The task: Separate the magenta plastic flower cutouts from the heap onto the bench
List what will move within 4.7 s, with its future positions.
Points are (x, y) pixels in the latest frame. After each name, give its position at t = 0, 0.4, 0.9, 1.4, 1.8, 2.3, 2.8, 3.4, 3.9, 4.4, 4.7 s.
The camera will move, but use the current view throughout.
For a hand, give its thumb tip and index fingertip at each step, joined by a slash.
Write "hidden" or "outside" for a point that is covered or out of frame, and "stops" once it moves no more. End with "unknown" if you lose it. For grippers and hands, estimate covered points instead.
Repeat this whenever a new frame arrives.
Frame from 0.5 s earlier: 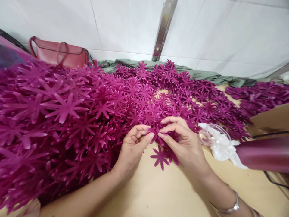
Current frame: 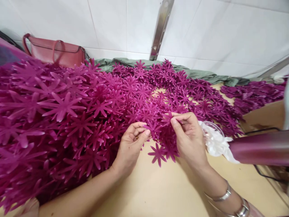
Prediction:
stack of magenta flower cutouts: (153, 127) (153, 128) (149, 128) (147, 126) (153, 130) (150, 127) (151, 127) (153, 129) (147, 124) stops
magenta flower cutout: hidden hidden hidden hidden hidden hidden hidden hidden (173, 117) (170, 121) (172, 126)
left hand: (151, 130)/(145, 126) (151, 130)/(144, 126) (149, 131)/(144, 128) (146, 128)/(139, 122) (153, 131)/(146, 128) (149, 129)/(143, 123) (149, 129)/(143, 123) (150, 131)/(144, 127) (145, 128)/(139, 123) stops
right hand: (172, 119)/(175, 120) (169, 120)/(176, 121) (164, 124)/(173, 125) (170, 122)/(169, 112) (157, 129)/(155, 131) (169, 120)/(170, 120) (172, 121)/(172, 115) (157, 128)/(157, 131) (177, 114)/(178, 115) (169, 118)/(173, 118) (171, 118)/(174, 122)

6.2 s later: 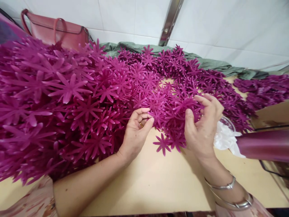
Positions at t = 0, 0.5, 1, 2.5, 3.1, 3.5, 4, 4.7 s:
stack of magenta flower cutouts: (156, 115) (160, 118) (155, 114) (163, 122) (161, 120) (158, 117) (161, 119) (162, 119)
left hand: (154, 119)/(149, 111) (160, 120)/(153, 114) (154, 117)/(148, 111) (161, 123)/(163, 125) (157, 120)/(160, 119) (160, 122)/(153, 112) (161, 122)/(154, 116) (161, 121)/(154, 116)
right hand: (189, 109)/(192, 98) (165, 118)/(163, 120) (185, 106)/(185, 108) (162, 121)/(168, 128) (166, 119)/(167, 116) (163, 119)/(166, 113) (165, 119)/(164, 121) (170, 117)/(168, 113)

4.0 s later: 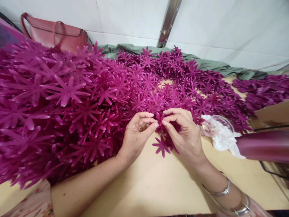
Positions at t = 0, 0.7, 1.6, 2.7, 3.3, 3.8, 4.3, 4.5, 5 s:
left hand: (160, 123)/(153, 117) (160, 123)/(153, 117) (161, 122)/(153, 121) (162, 125)/(158, 123) (164, 124)/(156, 129) (158, 118)/(155, 121) (166, 131)/(172, 129) (164, 130)/(171, 128) (167, 136)/(174, 127)
right hand: (164, 120)/(163, 122) (168, 118)/(167, 114) (162, 123)/(163, 124) (165, 121)/(170, 111) (161, 125)/(161, 114) (183, 111)/(185, 110) (190, 111)/(180, 104) (188, 111)/(179, 104) (180, 110)/(173, 104)

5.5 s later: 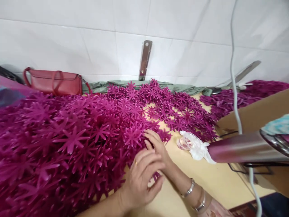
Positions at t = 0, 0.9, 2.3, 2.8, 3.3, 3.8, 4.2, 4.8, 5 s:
heap of magenta flower cutouts: (63, 151) (70, 152) (69, 153) (64, 154) (58, 156) (67, 157) stops
left hand: (161, 175)/(165, 165) (169, 176)/(174, 160) (143, 148)/(134, 131) (126, 149)/(127, 139) (118, 148)/(120, 140) (131, 141)/(127, 131) (132, 145)/(134, 133) (123, 130)/(122, 132) (115, 128)/(116, 132)
right hand: (147, 140)/(142, 134) (147, 146)/(143, 145) (161, 122)/(162, 124) (167, 126)/(158, 123) (141, 135)/(141, 130) (148, 133)/(146, 127) (149, 133)/(147, 134) (153, 149)/(146, 138) (164, 154)/(148, 140)

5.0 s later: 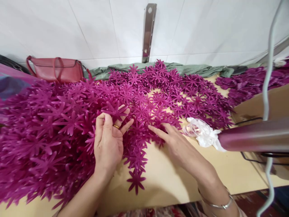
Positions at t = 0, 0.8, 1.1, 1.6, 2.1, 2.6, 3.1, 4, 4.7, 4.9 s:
heap of magenta flower cutouts: (59, 139) (59, 139) (59, 139) (59, 139) (59, 139) (59, 139) (76, 133) (57, 134) (56, 136) (53, 138)
magenta flower cutout: (116, 112) (131, 95) (144, 82) (141, 87) (168, 100) (186, 139) (175, 146) (172, 150) stops
left hand: (111, 112)/(113, 117) (126, 96)/(131, 99) (137, 78)/(142, 83) (136, 85)/(143, 88) (164, 96)/(162, 102) (180, 135)/(180, 119) (141, 132)/(145, 132) (107, 127)/(108, 130) (93, 124)/(107, 122) (94, 125)/(104, 127)
right hand: (166, 140)/(150, 126) (169, 132)/(163, 136) (168, 135)/(163, 136) (164, 134)/(163, 137) (205, 102)/(205, 91) (196, 143)/(200, 132) (182, 148)/(175, 140) (116, 127)/(112, 121) (110, 150)/(105, 140) (128, 162)/(121, 139)

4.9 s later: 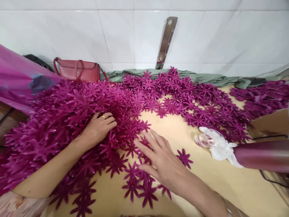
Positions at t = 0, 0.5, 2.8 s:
heap of magenta flower cutouts: (75, 133) (72, 136) (59, 130)
left hand: (108, 125)/(116, 127) (109, 126)/(119, 126) (137, 130)/(139, 120)
right hand: (140, 165)/(134, 141) (124, 191)/(123, 153) (109, 100)/(109, 96)

